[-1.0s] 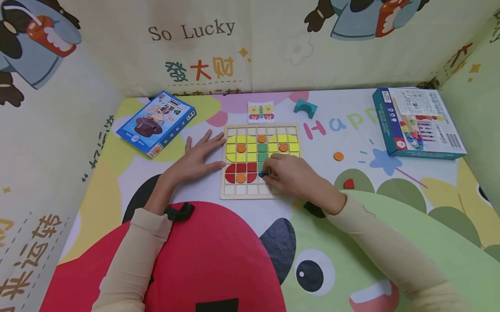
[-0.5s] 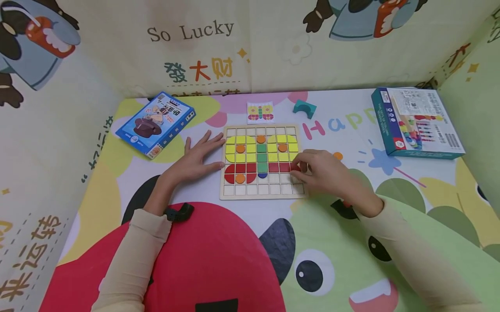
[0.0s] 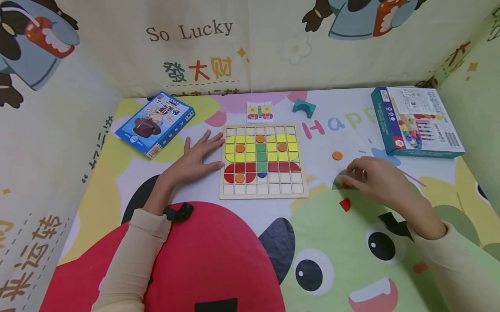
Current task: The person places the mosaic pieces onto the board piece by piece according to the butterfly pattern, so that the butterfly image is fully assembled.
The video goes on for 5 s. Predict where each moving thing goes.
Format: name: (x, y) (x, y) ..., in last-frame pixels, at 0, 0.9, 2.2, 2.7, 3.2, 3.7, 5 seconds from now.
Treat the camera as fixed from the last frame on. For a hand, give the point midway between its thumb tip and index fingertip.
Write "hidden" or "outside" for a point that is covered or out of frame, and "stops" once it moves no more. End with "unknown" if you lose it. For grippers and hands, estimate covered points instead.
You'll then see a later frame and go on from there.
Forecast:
red quarter-circle mosaic piece: hidden (335, 179) (274, 175) stops
orange round mosaic piece: (337, 156) (337, 156) (337, 156) (337, 156) (337, 156) (337, 155) (286, 175)
right hand: (344, 181) (337, 186) (274, 182) (281, 182) (324, 160) (337, 158) (287, 180)

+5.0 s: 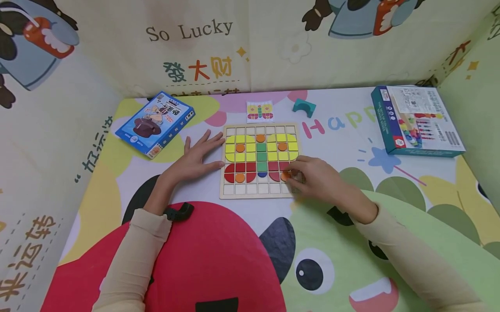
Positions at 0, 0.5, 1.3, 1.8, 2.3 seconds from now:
red quarter-circle mosaic piece: (346, 204) (346, 204) (342, 202) (309, 181) (297, 177)
right hand: (287, 180) (333, 195) (342, 208) (307, 187) (296, 181)

